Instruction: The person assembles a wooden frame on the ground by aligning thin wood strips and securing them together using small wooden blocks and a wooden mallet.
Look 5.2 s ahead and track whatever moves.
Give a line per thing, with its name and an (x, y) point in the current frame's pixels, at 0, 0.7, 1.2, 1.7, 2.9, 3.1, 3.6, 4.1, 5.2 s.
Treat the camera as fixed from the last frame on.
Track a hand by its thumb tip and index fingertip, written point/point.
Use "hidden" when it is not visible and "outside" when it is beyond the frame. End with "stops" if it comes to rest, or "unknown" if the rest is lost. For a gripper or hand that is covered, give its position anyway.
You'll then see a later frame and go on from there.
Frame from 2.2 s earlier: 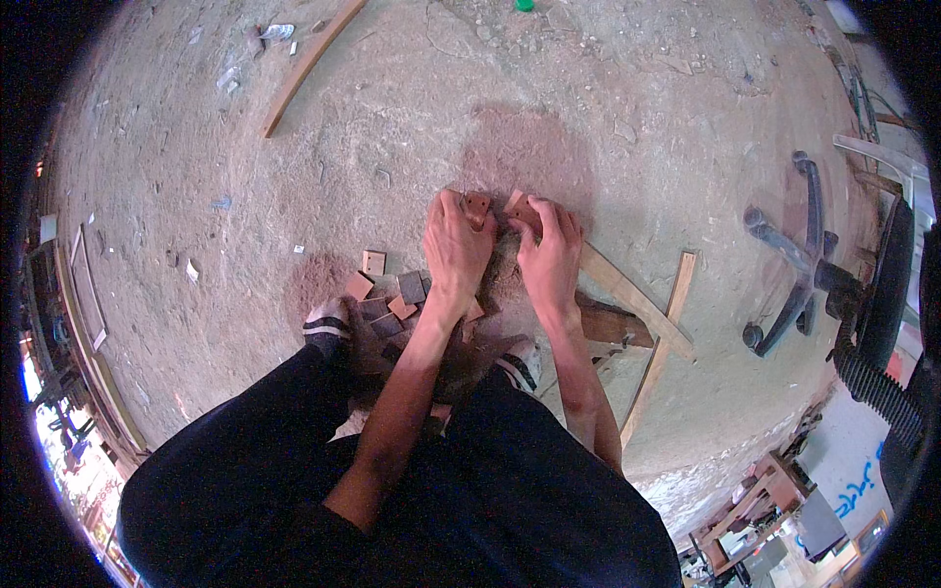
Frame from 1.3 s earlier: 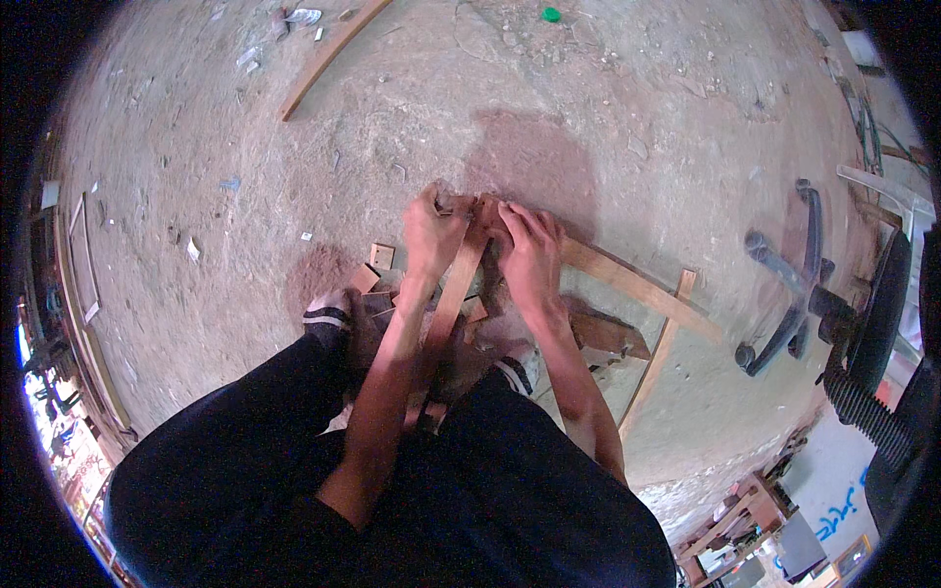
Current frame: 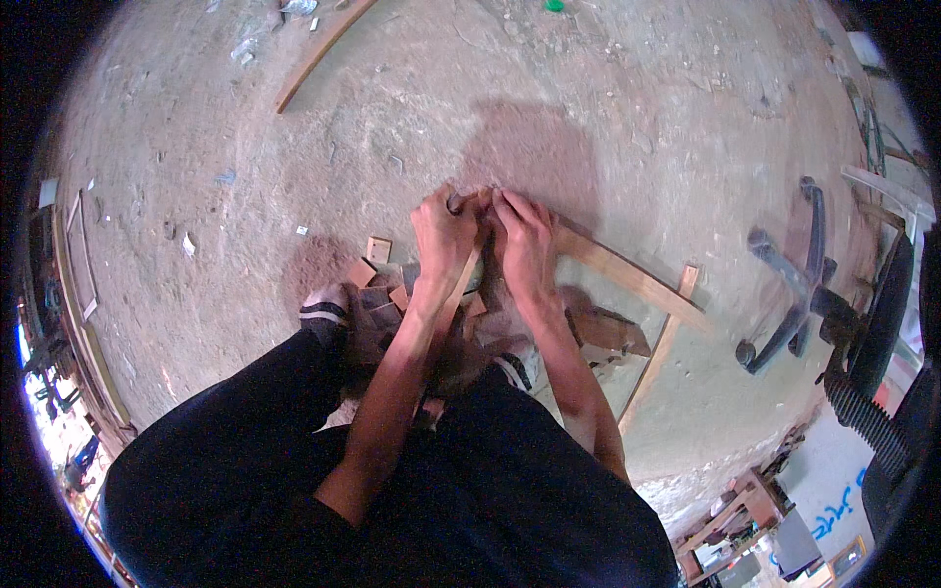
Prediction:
wooden mallet: (606, 331) (606, 331) (606, 331) (606, 331) (605, 345) (601, 345) (591, 340) (592, 341) (648, 279)
left hand: (474, 196)/(459, 207) (463, 198)/(453, 202) (470, 201)/(461, 205) (427, 147)/(432, 163) (449, 172)/(453, 166) (465, 177)/(466, 172) (452, 188)/(457, 176) (464, 198)/(474, 183) (483, 207)/(490, 195)
right hand: (502, 229)/(498, 193) (507, 221)/(500, 198) (519, 227)/(532, 189) (548, 223)/(569, 199) (585, 370)/(602, 363) (585, 357)/(591, 351) (578, 355)/(586, 350) (579, 352)/(585, 350) (633, 321)/(638, 298)

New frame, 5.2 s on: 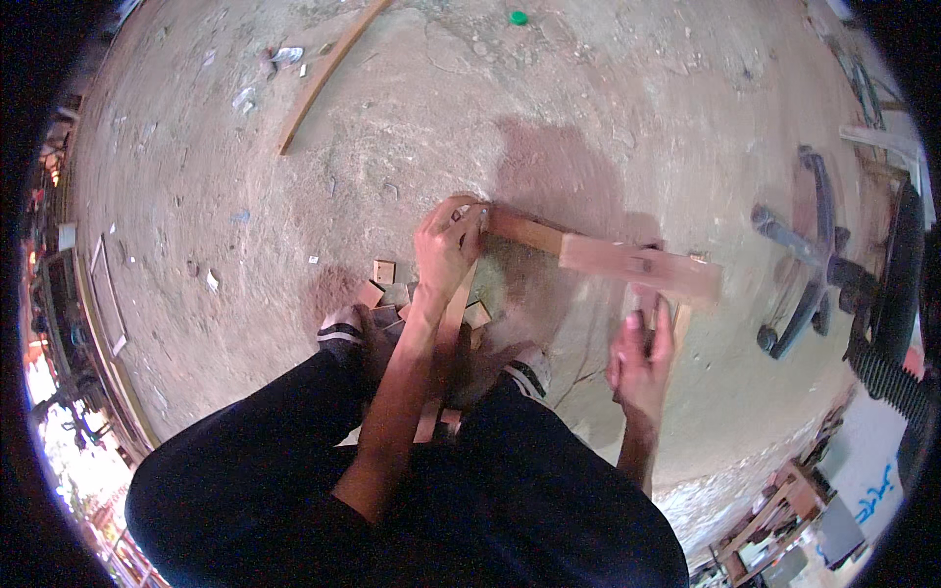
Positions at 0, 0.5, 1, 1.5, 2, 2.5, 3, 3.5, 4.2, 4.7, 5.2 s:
wooden mallet: (640, 270) (560, 212) (546, 204) (539, 211) (541, 221) (542, 228) (531, 222) (541, 219) (571, 217) (574, 222) (532, 229)
right hand: (629, 315)/(635, 292) (547, 273)/(567, 230) (531, 263)/(543, 228) (527, 267)/(534, 237) (521, 276)/(529, 252) (522, 286)/(522, 264) (518, 279)/(522, 257) (526, 276)/(531, 250) (540, 275)/(551, 246) (551, 275)/(572, 236) (523, 280)/(531, 280)

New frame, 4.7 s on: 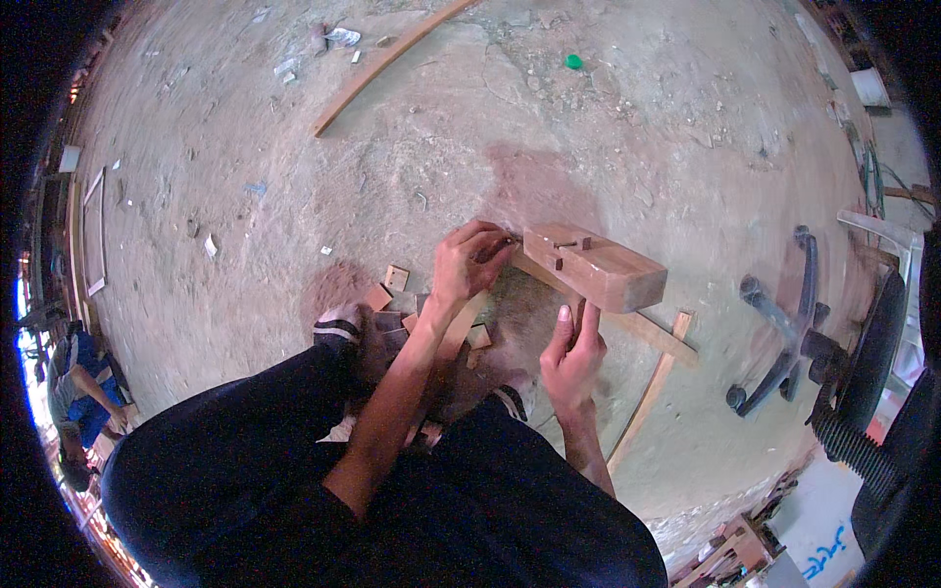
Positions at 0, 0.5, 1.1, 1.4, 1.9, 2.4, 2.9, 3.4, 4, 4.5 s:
wooden mallet: (593, 268) (553, 266) (570, 260) (553, 266) (549, 263) (549, 264) (546, 262) (549, 265) (560, 269) (574, 276)
right hand: (565, 312)/(589, 280) (537, 311)/(543, 313) (542, 306)/(550, 288) (532, 315)/(540, 301) (534, 314)/(539, 295) (532, 313)/(540, 297) (529, 316)/(533, 305) (534, 314)/(539, 305) (534, 318)/(540, 304) (543, 320)/(552, 305)

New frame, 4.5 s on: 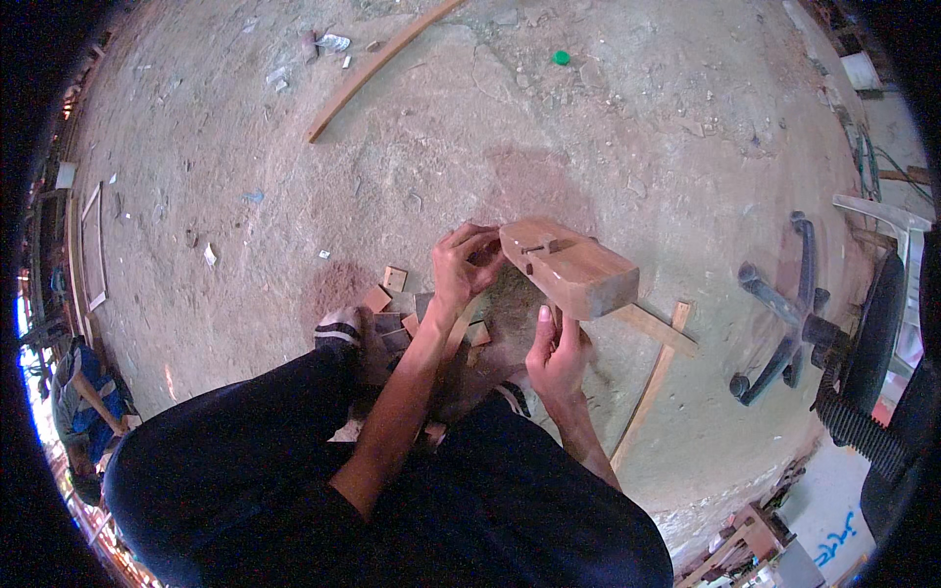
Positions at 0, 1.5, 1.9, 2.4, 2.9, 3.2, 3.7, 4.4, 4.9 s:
wooden mallet: (569, 269) (591, 296) (591, 296) (584, 289) (573, 281) (552, 261) (572, 256) (549, 254) (570, 272)
right hand: (540, 314)/(548, 299) (556, 329)/(572, 315) (556, 327)/(575, 312) (549, 325)/(564, 308) (543, 319)/(555, 303) (529, 308)/(540, 287) (544, 306)/(554, 285) (533, 304)/(540, 287) (533, 315)/(545, 295)

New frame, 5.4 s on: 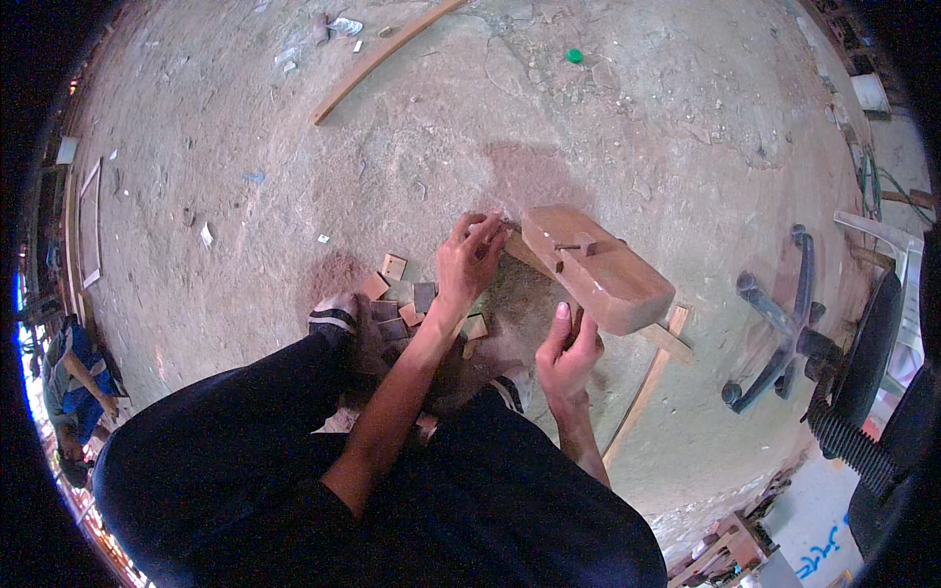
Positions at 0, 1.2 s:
wooden mallet: (595, 269) (559, 257)
right hand: (558, 309)/(575, 290) (534, 303)/(541, 288)

